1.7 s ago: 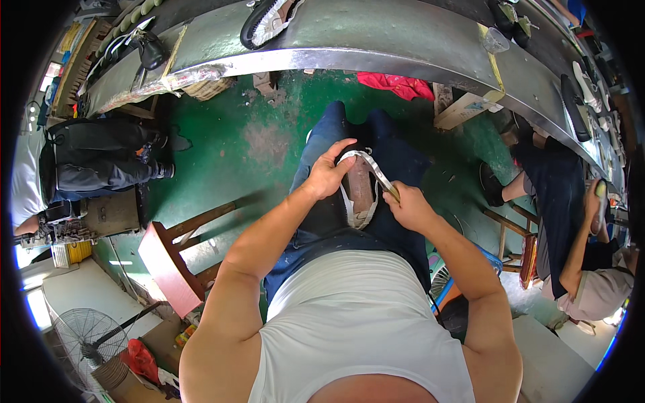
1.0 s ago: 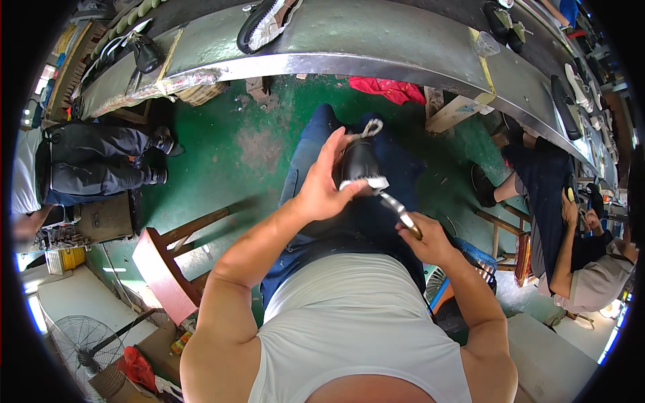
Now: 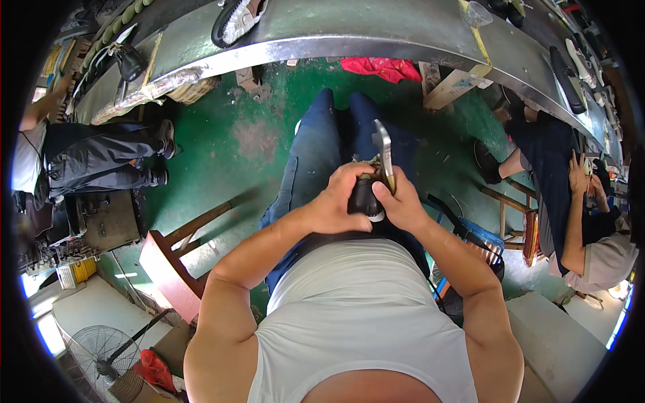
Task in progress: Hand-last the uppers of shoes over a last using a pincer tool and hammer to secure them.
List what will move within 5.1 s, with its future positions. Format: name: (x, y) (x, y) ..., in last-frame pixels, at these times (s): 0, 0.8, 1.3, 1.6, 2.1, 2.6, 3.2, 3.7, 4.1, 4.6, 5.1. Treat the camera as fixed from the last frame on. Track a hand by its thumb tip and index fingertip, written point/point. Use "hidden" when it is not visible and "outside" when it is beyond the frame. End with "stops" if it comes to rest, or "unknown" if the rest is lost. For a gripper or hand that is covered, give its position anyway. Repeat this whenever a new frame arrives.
black shoe on a green last: (366, 196) (353, 207) (380, 166) (372, 185) (368, 184) (373, 181) (378, 181) (370, 177) (377, 179) (381, 175) (373, 183)
metal lasting pincers: (384, 156) (392, 162) (411, 122) (397, 129) (395, 139) (445, 152) (390, 207) (373, 205) (392, 193) (392, 182) (381, 200)
left hand: (372, 213)/(371, 169) (339, 210)/(349, 168) (378, 189)/(366, 140) (377, 195)/(362, 158) (356, 181)/(355, 170) (355, 203)/(356, 166) (352, 213)/(347, 173) (341, 175)/(346, 170) (361, 192)/(365, 172) (369, 201)/(381, 176) (358, 213)/(349, 172)
right hand: (375, 183)/(380, 169) (375, 181)/(382, 178) (406, 134)/(396, 150) (382, 151)/(395, 153) (377, 166)/(396, 156) (435, 171)/(424, 170) (408, 223)/(403, 201) (393, 218)/(391, 205) (411, 212)/(411, 198) (396, 195)/(407, 193) (391, 211)/(399, 208)

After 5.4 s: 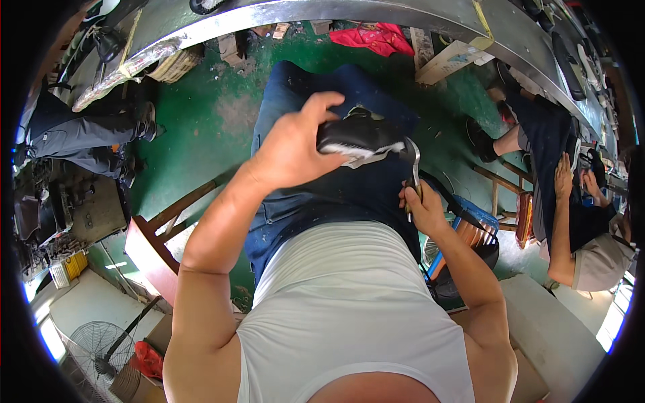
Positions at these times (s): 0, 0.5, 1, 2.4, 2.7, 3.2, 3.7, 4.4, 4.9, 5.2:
black shoe on a green last: (361, 138) (351, 156) (358, 161) (361, 153) (361, 151) (341, 149) outside outside outside hidden
black shoe on a green last: (208, 5) (208, 5) (208, 5) (208, 5) (208, 5) (208, 5) (207, 2) outside (325, 135) (335, 153)
metal lasting pincers: (414, 173) (393, 180) (377, 169) (372, 132) (366, 164) (400, 163) (395, 151) (393, 152) (399, 152) (371, 162)
left hand: (341, 157)/(341, 99) (338, 168)/(335, 145) (339, 155)/(344, 148) (355, 165)/(357, 135) (353, 166)/(332, 131) (327, 165)/(325, 134) outside outside (325, 115)/(305, 79) (327, 120)/(325, 95)
right hand: (405, 188)/(403, 187) (402, 204)/(398, 187) (395, 192)/(399, 188) (379, 149)/(387, 163) (376, 173)/(386, 172) (401, 171)/(391, 180) (401, 162)/(387, 175) (400, 160)/(384, 177) (394, 173)/(390, 172) (373, 186)/(370, 177)

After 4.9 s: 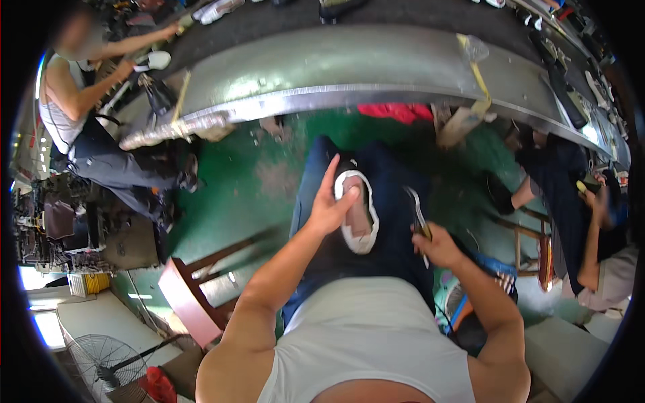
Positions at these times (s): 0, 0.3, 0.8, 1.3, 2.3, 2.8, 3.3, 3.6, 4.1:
black shoe on a green last: (356, 207) (364, 221) (367, 219) (365, 215) (379, 237) (379, 233) stops
metal lasting pincers: (418, 220) (392, 230) (384, 222) (377, 198) (381, 262) (387, 263) stops
left hand: (355, 190)/(339, 158) (357, 195)/(355, 172) (360, 192)/(360, 175) (359, 182)/(358, 169) (363, 204)/(383, 212) (364, 199)/(378, 202) (369, 190)/(382, 195) (371, 187)/(383, 194) (374, 187)/(383, 195)
right hand: (415, 238)/(412, 237) (395, 250)/(393, 242) (385, 237)/(378, 233) (383, 214)/(390, 211) (389, 223)/(379, 235) (392, 221)/(392, 217) (386, 217)/(378, 206) stops

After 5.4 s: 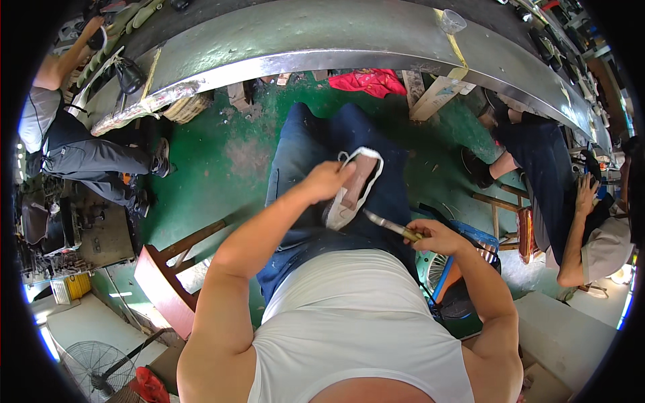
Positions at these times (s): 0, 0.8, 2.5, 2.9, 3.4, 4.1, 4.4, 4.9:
black shoe on a green last: (353, 187) (359, 191) (361, 187) (349, 166) (353, 189) (363, 189) (351, 194) (354, 190)
metal lasting pincers: (392, 226) (370, 200) (377, 197) (408, 195) (378, 198) (387, 191) (373, 187) (378, 199)
left hand: (355, 164)/(347, 169) (341, 187)/(350, 177) (346, 212)/(339, 175) (372, 149)/(355, 124) (340, 186)/(339, 176) (359, 186)/(349, 190) (339, 171)/(350, 172) (356, 171)/(350, 166)
right hand: (413, 245)/(405, 232) (397, 214)/(395, 200) (383, 211)/(388, 210) (412, 204)/(402, 213) (384, 218)/(390, 214) (395, 209)/(399, 214) (382, 201)/(391, 201) (378, 212)/(376, 218)

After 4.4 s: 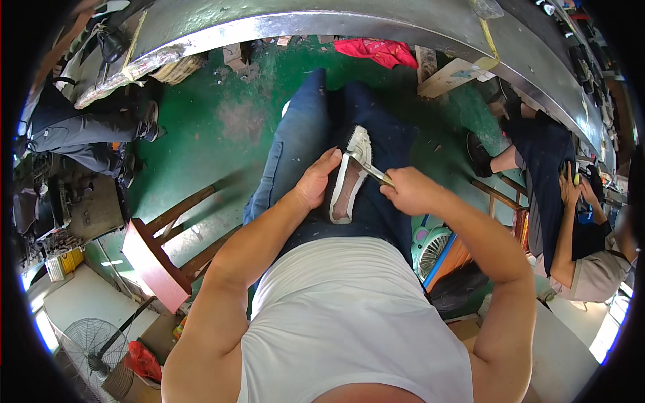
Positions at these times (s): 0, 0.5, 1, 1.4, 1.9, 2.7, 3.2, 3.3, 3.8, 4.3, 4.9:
black shoe on a green last: (349, 174) (353, 172) (355, 173) (351, 174) (352, 172) (362, 169) (362, 161) (360, 153) (342, 40) (329, 29) outside
metal lasting pincers: (374, 171) (378, 185) (380, 147) (396, 164) (372, 196) (379, 181) (377, 188) (395, 189) (396, 184) (452, 131) (519, 42)
left hand: (338, 149)/(350, 149) (357, 152)/(350, 143) (367, 158)/(343, 150) (368, 161)/(337, 150) (367, 159)/(344, 149) (357, 189)/(334, 148) (368, 201)/(334, 160) (372, 193)/(334, 154) (310, 29)/(367, 38) (299, 12)/(350, 15) outside
right hand: (383, 189)/(392, 188) (377, 198)/(374, 204) (393, 157)/(394, 169) (398, 182)/(405, 189) (388, 210)/(389, 192) (384, 197)/(395, 196) (383, 205)/(389, 207) (395, 198)/(391, 204) (396, 204)/(398, 209) (456, 159)/(470, 137) (521, 56)/(531, 54)

